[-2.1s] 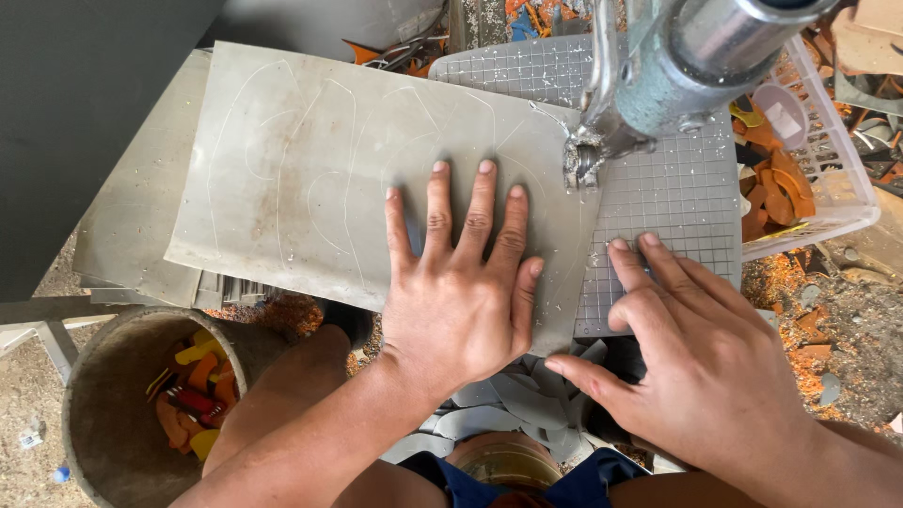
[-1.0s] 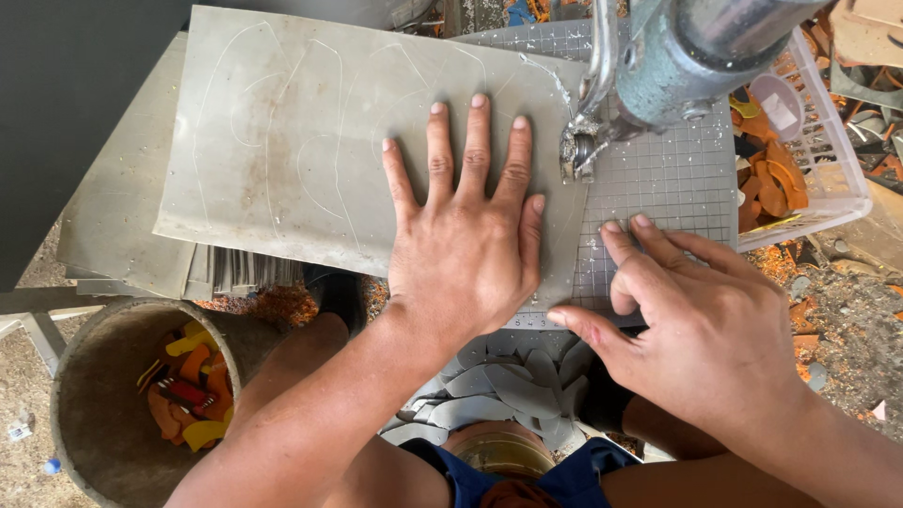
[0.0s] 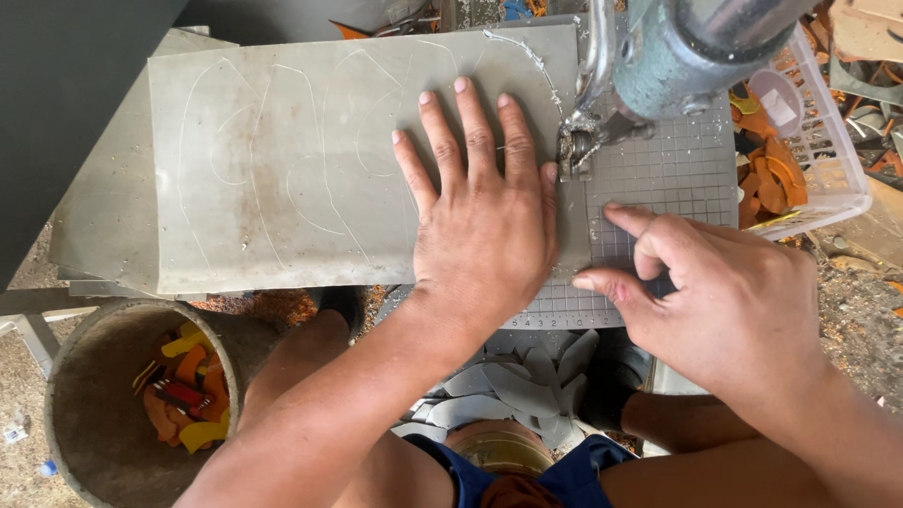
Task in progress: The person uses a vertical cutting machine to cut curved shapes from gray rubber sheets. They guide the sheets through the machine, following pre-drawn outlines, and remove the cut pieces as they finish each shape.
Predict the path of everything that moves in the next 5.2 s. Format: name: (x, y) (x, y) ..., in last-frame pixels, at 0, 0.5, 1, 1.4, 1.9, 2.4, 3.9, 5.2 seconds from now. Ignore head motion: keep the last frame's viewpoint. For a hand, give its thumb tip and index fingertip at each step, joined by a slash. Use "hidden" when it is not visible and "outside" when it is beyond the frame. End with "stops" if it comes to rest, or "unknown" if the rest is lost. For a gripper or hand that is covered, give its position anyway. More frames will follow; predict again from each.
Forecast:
large gray rubber sheet with outlines: (370, 158) (374, 191) (383, 190) (380, 182) (380, 162) (376, 139) (342, 173) (540, 406)
left hand: (545, 176)/(498, 102) (536, 293)/(505, 164) (548, 276)/(527, 178) (547, 262)/(531, 172) (547, 241)/(534, 162) (544, 217)/(533, 136) (531, 171)/(514, 106) (499, 333)/(491, 264)
right hand: (589, 286)/(616, 228) (629, 252)/(649, 228) (631, 235)/(622, 231) (633, 214)/(623, 223) (620, 202)/(624, 194) (606, 172)/(624, 163) (647, 111)/(659, 102) (568, 331)/(596, 249)

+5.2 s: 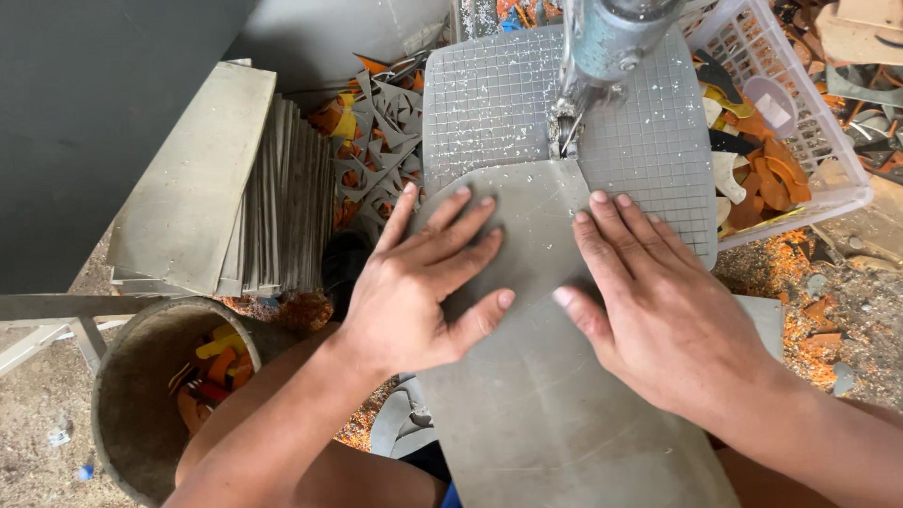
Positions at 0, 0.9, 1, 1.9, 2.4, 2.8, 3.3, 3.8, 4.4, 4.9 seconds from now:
large gray rubber sheet with outlines: (543, 367) (533, 338) (534, 338) (543, 322) (574, 316) (652, 299) (694, 267) (693, 234) (697, 209) (701, 187)
left hand: (503, 299)/(494, 237) (504, 283)/(492, 235) (504, 280)/(493, 232) (509, 269)/(493, 229) (527, 263)/(506, 237) (599, 303)/(573, 291) (572, 329)/(518, 206) (542, 337)/(527, 219) (545, 312)/(534, 185) (544, 287)/(531, 163)
right hand: (568, 298)/(591, 221) (558, 270)/(580, 204) (560, 268)/(582, 205) (574, 216)/(578, 171) (587, 195)/(589, 173) (614, 167)/(617, 143) (625, 396)/(635, 298) (648, 371)/(650, 287) (651, 345)/(650, 257) (649, 314)/(647, 229)

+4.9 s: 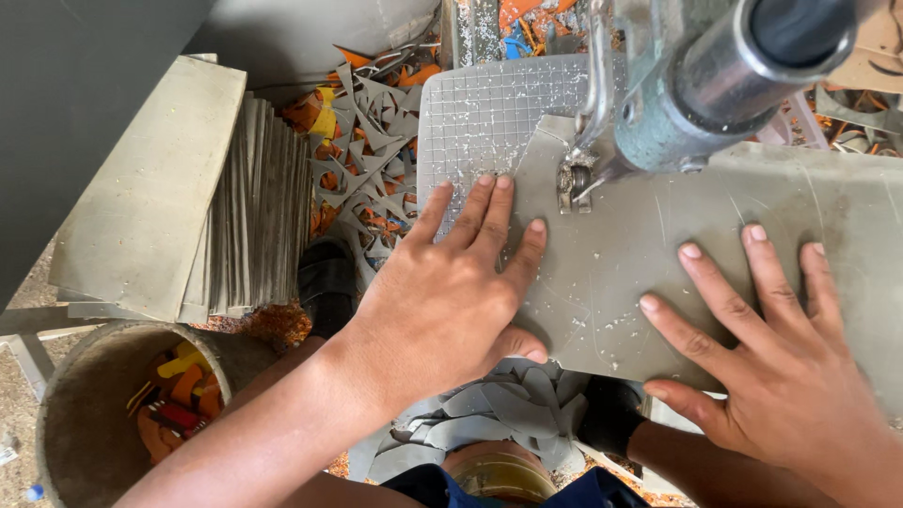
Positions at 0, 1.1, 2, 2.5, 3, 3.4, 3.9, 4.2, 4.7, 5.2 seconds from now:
large gray rubber sheet with outlines: (713, 268) (717, 221) (715, 278) (705, 281) (707, 242) (695, 194) (700, 179) (700, 177) (709, 160) (715, 148)
left hand: (539, 362)/(530, 225) (544, 322)/(532, 184) (527, 331)/(508, 206) (520, 315)/(506, 194) (541, 308)/(507, 185) (571, 297)/(516, 181) (573, 280)/(522, 161) (577, 271)/(522, 154) (578, 259)/(524, 140) (578, 249)/(526, 128)
right hand: (649, 390)/(651, 302) (652, 346)/(658, 251) (573, 355)/(618, 267) (560, 342)/(607, 260) (561, 321)/(623, 219) (601, 303)/(634, 206) (605, 282)/(638, 189) (604, 277)/(636, 187) (610, 266)/(639, 189) (611, 254)/(637, 196)

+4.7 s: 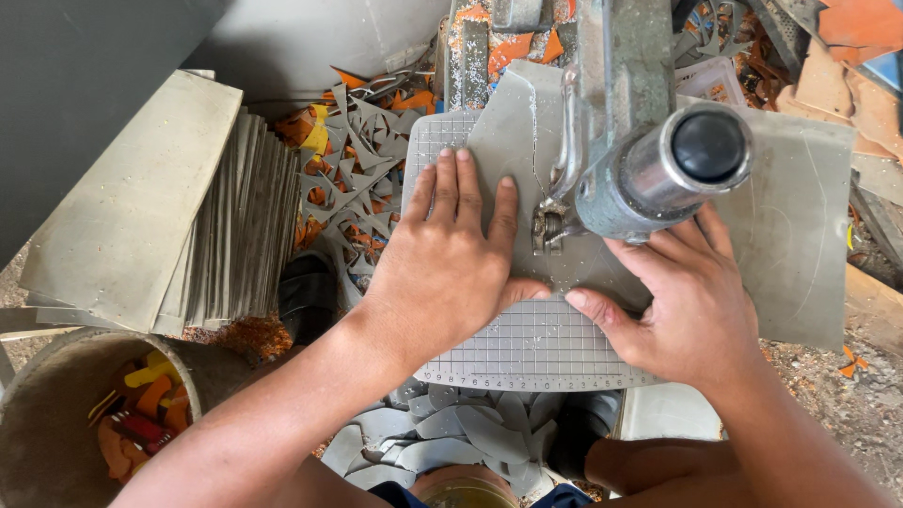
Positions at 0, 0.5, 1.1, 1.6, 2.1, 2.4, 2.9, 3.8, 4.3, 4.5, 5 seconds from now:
large gray rubber sheet with outlines: (663, 209) (669, 198) (676, 215) (676, 213) (678, 272) (663, 299) (663, 313) (673, 297) (701, 343) (722, 364) (717, 348)
small curved gray rubber piece: hidden hidden hidden hidden hidden hidden hidden hidden (447, 174) (407, 255) (464, 270)
left hand: (544, 291)/(499, 178) (543, 282)/(501, 167) (537, 270)/(516, 148) (520, 296)/(495, 220) (506, 264)/(511, 200) (500, 253)/(516, 195) (494, 245)/(521, 186) (489, 243)/(519, 182) (449, 273)/(459, 214) (453, 322)/(477, 285) (446, 356)/(495, 341)
right hand: (573, 299)/(603, 229) (575, 288)/(601, 235) (566, 281)/(596, 230) (623, 319)/(609, 253) (579, 340)/(592, 270) (556, 339)/(585, 273) (543, 334)/(576, 273) (545, 319)/(566, 254) (577, 330)/(606, 273) (578, 345)/(621, 308) (584, 345)/(620, 286)

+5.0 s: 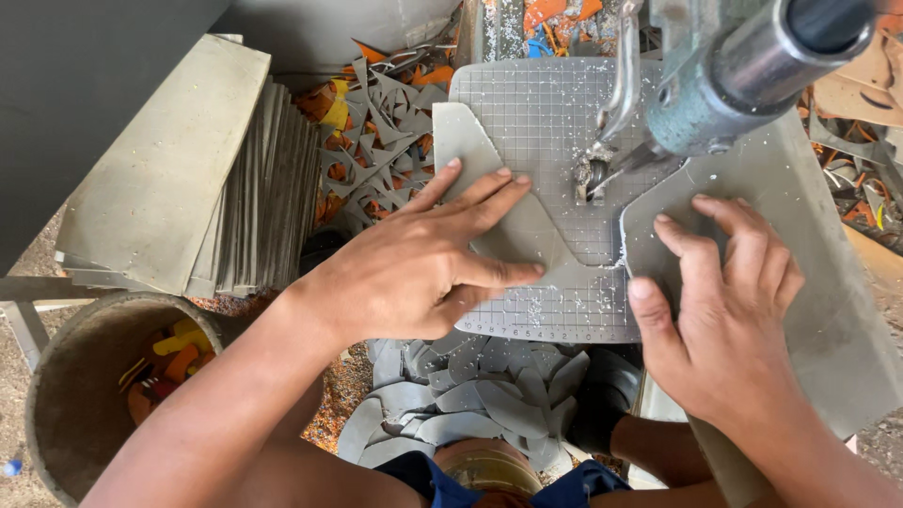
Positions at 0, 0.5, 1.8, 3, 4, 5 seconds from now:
large gray rubber sheet with outlines: (769, 282) (773, 257) (775, 234) (787, 225) (774, 259) (648, 394)
small curved gray rubber piece: (501, 212) (521, 187) (509, 158) (503, 127) (524, 319) hidden
left hand: (481, 300)/(533, 282) (532, 273)/(543, 201) (557, 239)/(548, 168) (561, 213)/(555, 138) (516, 377)/(515, 297) (596, 403)/(580, 276)
right hand: (624, 288)/(663, 226) (605, 265)/(669, 192) (614, 217)/(707, 81) (628, 194)/(668, 136) (634, 289)/(653, 220) (613, 366)/(626, 281)

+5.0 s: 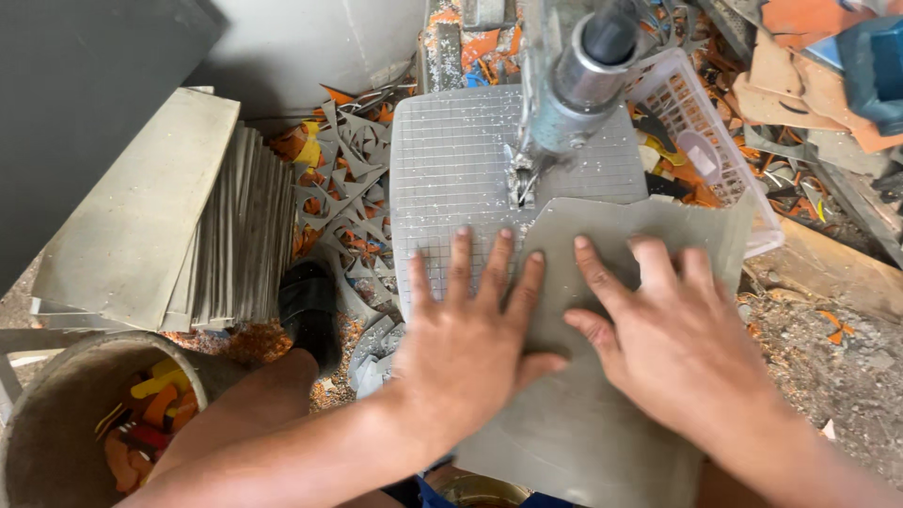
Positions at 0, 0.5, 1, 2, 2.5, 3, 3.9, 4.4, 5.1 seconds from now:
large gray rubber sheet with outlines: (607, 353) (470, 331) (461, 318) (461, 294) (461, 287) (465, 271) (472, 255) (474, 235) (473, 199)
left hand: (560, 363)/(536, 252) (576, 483)/(511, 296) (517, 445)/(513, 304) (512, 416)/(531, 293) (514, 413)/(535, 286) (532, 379)/(544, 264) (559, 357)/(524, 255) (558, 330)/(516, 231) (534, 304)/(506, 193)
right hand: (578, 335)/(582, 259) (533, 362)/(543, 279) (565, 352)/(550, 272) (558, 369)/(565, 253) (555, 351)/(566, 248) (568, 316)/(577, 224) (570, 268)/(578, 201) (571, 254)/(580, 192) (564, 235)/(573, 187)

